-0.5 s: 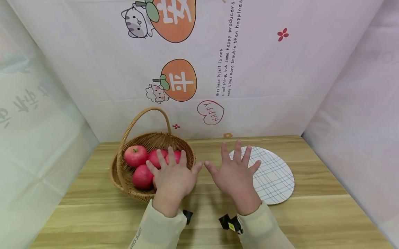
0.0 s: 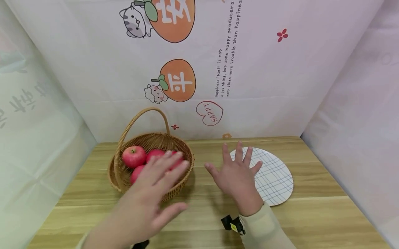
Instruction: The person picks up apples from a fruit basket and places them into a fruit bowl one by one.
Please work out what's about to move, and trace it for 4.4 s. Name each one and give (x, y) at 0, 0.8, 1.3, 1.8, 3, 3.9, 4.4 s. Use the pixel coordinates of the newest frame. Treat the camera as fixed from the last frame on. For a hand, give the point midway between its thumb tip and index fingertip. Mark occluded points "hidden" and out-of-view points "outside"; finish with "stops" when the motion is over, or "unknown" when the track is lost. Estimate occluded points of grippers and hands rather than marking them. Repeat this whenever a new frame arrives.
wicker basket with handle: (150, 164) (150, 164) (150, 164) (152, 165) (166, 156) (169, 155) (174, 156)
left hand: (191, 181) (104, 177) (127, 175) (135, 172) (155, 162) (160, 164) (166, 166)
right hand: (219, 153) (218, 153) (218, 154) (218, 155) (196, 131) (185, 150) (186, 162)

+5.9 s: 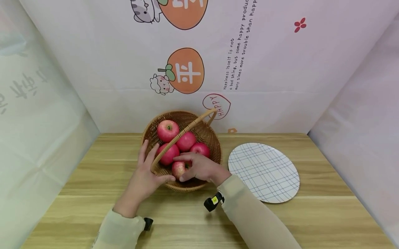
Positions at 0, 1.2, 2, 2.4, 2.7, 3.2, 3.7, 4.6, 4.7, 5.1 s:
red-yellow streaked apple: (181, 169) (179, 172) (183, 163) (186, 162) (190, 159) (213, 148) (237, 146) (252, 153) (251, 153) (246, 153)
right hand: (181, 169) (179, 171) (189, 159) (192, 157) (196, 153) (221, 142) (244, 141) (256, 148) stops

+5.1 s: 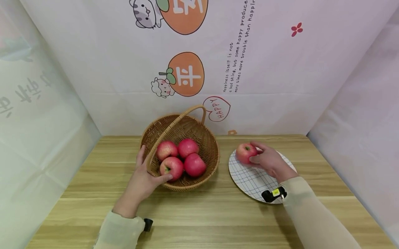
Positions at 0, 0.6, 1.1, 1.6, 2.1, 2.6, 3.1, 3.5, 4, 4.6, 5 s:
right hand: (253, 151) (251, 148) (254, 146) (265, 142) (261, 129) (243, 130) (219, 142) (202, 150) (189, 156) (184, 158) (180, 160)

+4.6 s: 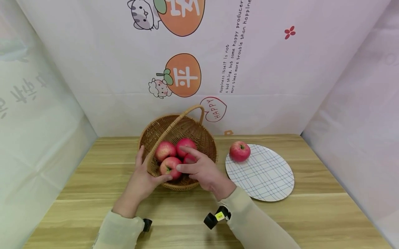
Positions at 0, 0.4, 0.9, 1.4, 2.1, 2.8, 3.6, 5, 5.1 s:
red apple: (171, 169) (171, 169) (174, 169) (174, 169) (175, 172) (174, 172) (175, 162) (179, 159) (180, 159)
right hand: (182, 157) (178, 159) (175, 160) (174, 162) (173, 167) (172, 170) (174, 160) (180, 155) (181, 155)

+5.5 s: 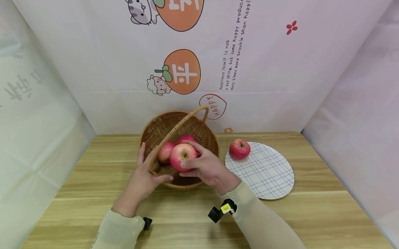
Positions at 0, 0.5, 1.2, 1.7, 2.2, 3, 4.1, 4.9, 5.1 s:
red apple: (183, 158) (196, 159) (241, 162) (277, 163) (281, 163) (275, 156) (266, 150) stops
right hand: (184, 153) (197, 153) (243, 157) (278, 158) (283, 157) (277, 151) (273, 145) (276, 146) (279, 147)

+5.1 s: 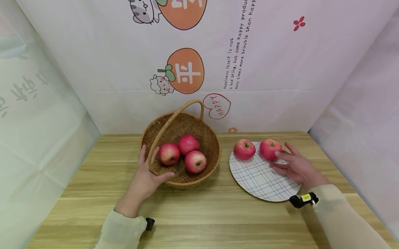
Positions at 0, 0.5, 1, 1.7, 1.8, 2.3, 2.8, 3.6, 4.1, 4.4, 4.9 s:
right hand: (285, 147) (298, 145) (299, 145) (290, 147) (289, 146) (277, 146) (258, 147) (213, 154) (196, 159) (193, 162) (193, 163)

